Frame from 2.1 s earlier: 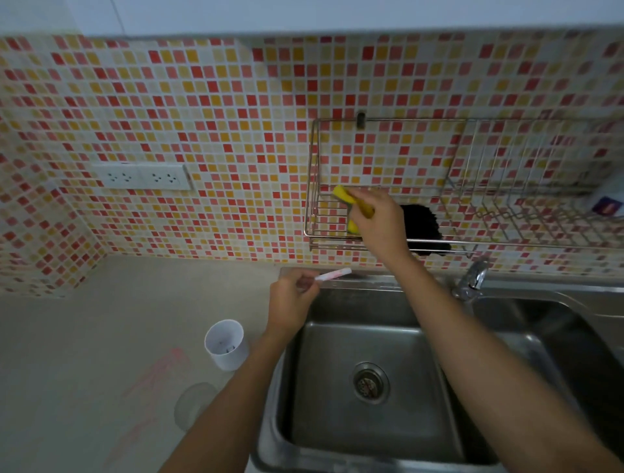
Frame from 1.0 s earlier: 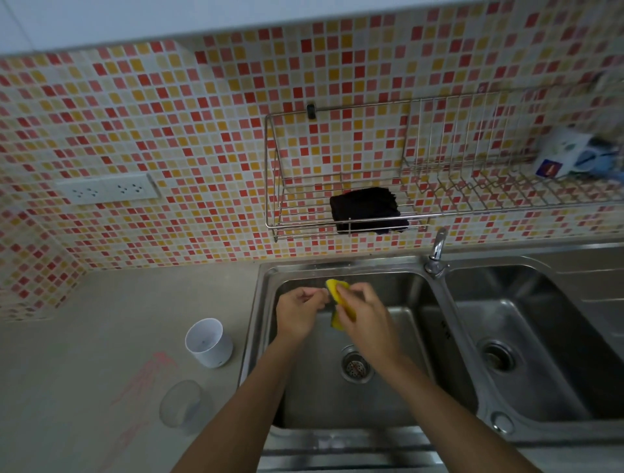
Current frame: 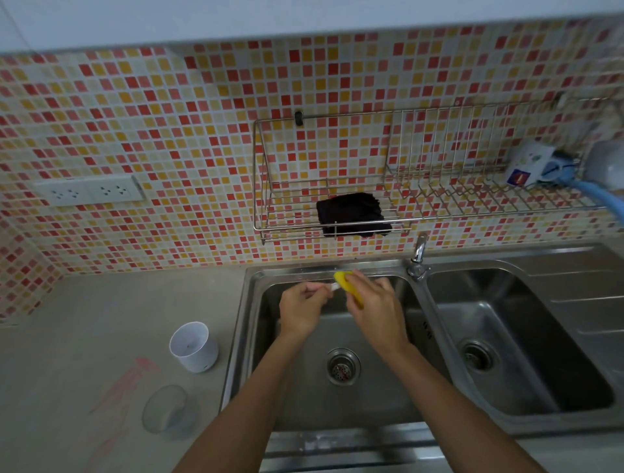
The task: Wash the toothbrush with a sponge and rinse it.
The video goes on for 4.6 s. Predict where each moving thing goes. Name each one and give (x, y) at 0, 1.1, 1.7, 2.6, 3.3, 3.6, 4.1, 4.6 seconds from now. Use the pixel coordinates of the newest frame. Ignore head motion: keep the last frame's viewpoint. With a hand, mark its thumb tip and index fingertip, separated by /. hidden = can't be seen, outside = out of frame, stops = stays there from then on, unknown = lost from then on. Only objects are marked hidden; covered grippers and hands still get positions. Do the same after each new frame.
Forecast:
yellow sponge: (347, 286) (365, 284) (422, 277) (425, 314) (412, 305) (418, 291) (427, 290) (383, 296)
small white toothbrush stick: (332, 287) (349, 285) (392, 285) (409, 281) (352, 292) (352, 295) (345, 294) (335, 301)
left hand: (327, 291)/(332, 290) (341, 283)/(346, 290) (384, 282)/(381, 279) (406, 274)/(410, 268) (343, 284)/(344, 277) (343, 287)/(343, 280) (340, 288)/(336, 289) (333, 297)/(328, 297)
right hand: (349, 300)/(343, 275) (366, 298)/(364, 275) (419, 282)/(424, 266) (425, 303)/(419, 293) (404, 289)/(400, 291) (412, 275)/(406, 276) (422, 275)/(418, 276) (383, 305)/(380, 304)

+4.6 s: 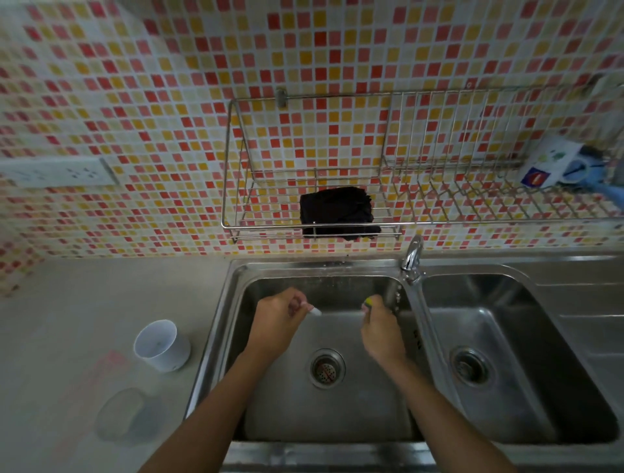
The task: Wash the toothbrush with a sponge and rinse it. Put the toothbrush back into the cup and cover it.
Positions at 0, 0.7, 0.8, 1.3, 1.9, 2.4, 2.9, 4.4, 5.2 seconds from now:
yellow sponge: (369, 303) (309, 249) (294, 213) (274, 207) (286, 210) stops
small white toothbrush stick: (311, 309) (257, 298) (238, 290) (154, 291) (136, 340) (153, 339) hidden hidden hidden
white plastic cup: (162, 346) (162, 346) (162, 346) (162, 346) (162, 346) (162, 344) (177, 375) (138, 369) (145, 361)
clear plastic cup: (126, 415) (126, 415) (126, 415) (126, 415) (126, 415) (126, 415) (129, 415) (145, 386) hidden
left hand: (309, 305)/(304, 304) (250, 292)/(246, 291) (231, 284)/(227, 283) (142, 284)/(138, 286) (136, 336)/(134, 335) (154, 338)/(154, 334) (106, 461)/(113, 406) (165, 392)/(151, 357) (235, 306)/(218, 267)
right hand: (367, 314)/(364, 312) (307, 235)/(320, 206) (287, 200)/(302, 180) (274, 202)/(282, 209) (160, 369)/(183, 323) (140, 372)/(156, 330) (169, 407)/(181, 352) (136, 357)/(145, 335) (280, 323)/(312, 282)

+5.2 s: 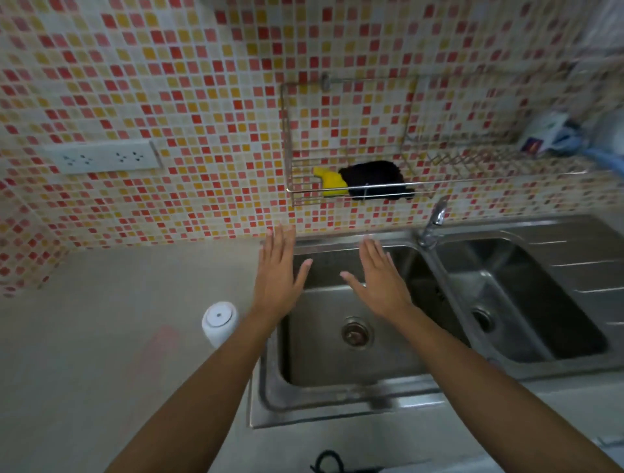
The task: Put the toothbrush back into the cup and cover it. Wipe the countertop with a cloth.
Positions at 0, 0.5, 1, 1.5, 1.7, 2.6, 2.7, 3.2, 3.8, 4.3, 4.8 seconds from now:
white plastic cup: (221, 325) (221, 325) (221, 325) (221, 325) (221, 325) (216, 324) (217, 324) (152, 305) (42, 320) (13, 320) (6, 332)
black cloth: (375, 179) (353, 186) (354, 191) (362, 186) (365, 153) (256, 378) (253, 376) (232, 418) (181, 415) (146, 387) (216, 295)
left hand: (308, 257)/(288, 226) (350, 194)/(320, 161) (337, 208)/(320, 163) (332, 210)/(320, 167) (324, 216)/(301, 173) (237, 345)/(210, 308) (237, 347)/(211, 308) (181, 322)/(146, 296) (81, 330)/(34, 310) (53, 327)/outside (47, 340)/outside
right hand: (344, 272)/(364, 238) (355, 178)/(371, 155) (354, 188)/(359, 180) (370, 170)/(368, 167) (377, 144)/(376, 139) (242, 382)/(249, 376) (234, 384)/(238, 373) (178, 446)/(174, 419) (121, 445)/(116, 423) (90, 406)/(88, 385) (170, 302)/(176, 289)

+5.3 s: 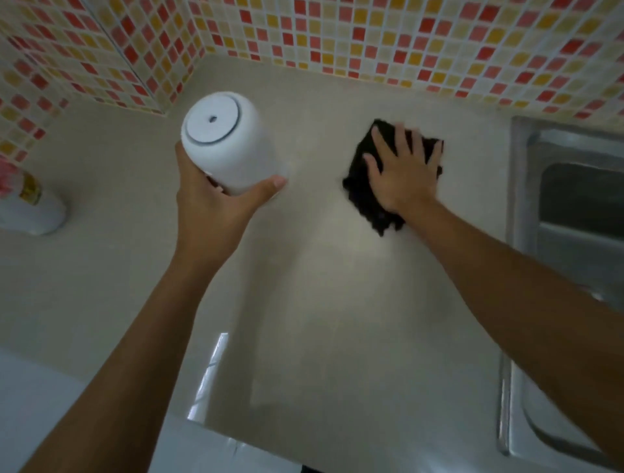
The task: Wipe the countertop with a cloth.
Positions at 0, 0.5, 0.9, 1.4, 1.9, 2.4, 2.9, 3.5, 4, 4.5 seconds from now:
white plastic cup: (230, 143) (285, 122) (335, 144) (402, 198) (381, 219) stops
black cloth: (388, 176) (398, 323) (455, 169) (459, 426) (455, 284) (460, 385) (494, 379) outside hidden outside
left hand: (279, 179)/(208, 121) (324, 161)/(262, 101) (368, 185)/(310, 121) (433, 238)/(376, 170) (412, 257)/(357, 192) (410, 315)/(400, 295) (518, 322)/(510, 331) unknown
right hand: (368, 160)/(379, 138) (363, 312)/(373, 264) (425, 152)/(446, 129) (429, 424)/(426, 359) (439, 272)/(456, 235) (500, 334)/(487, 303) (544, 347)/(532, 340) unknown

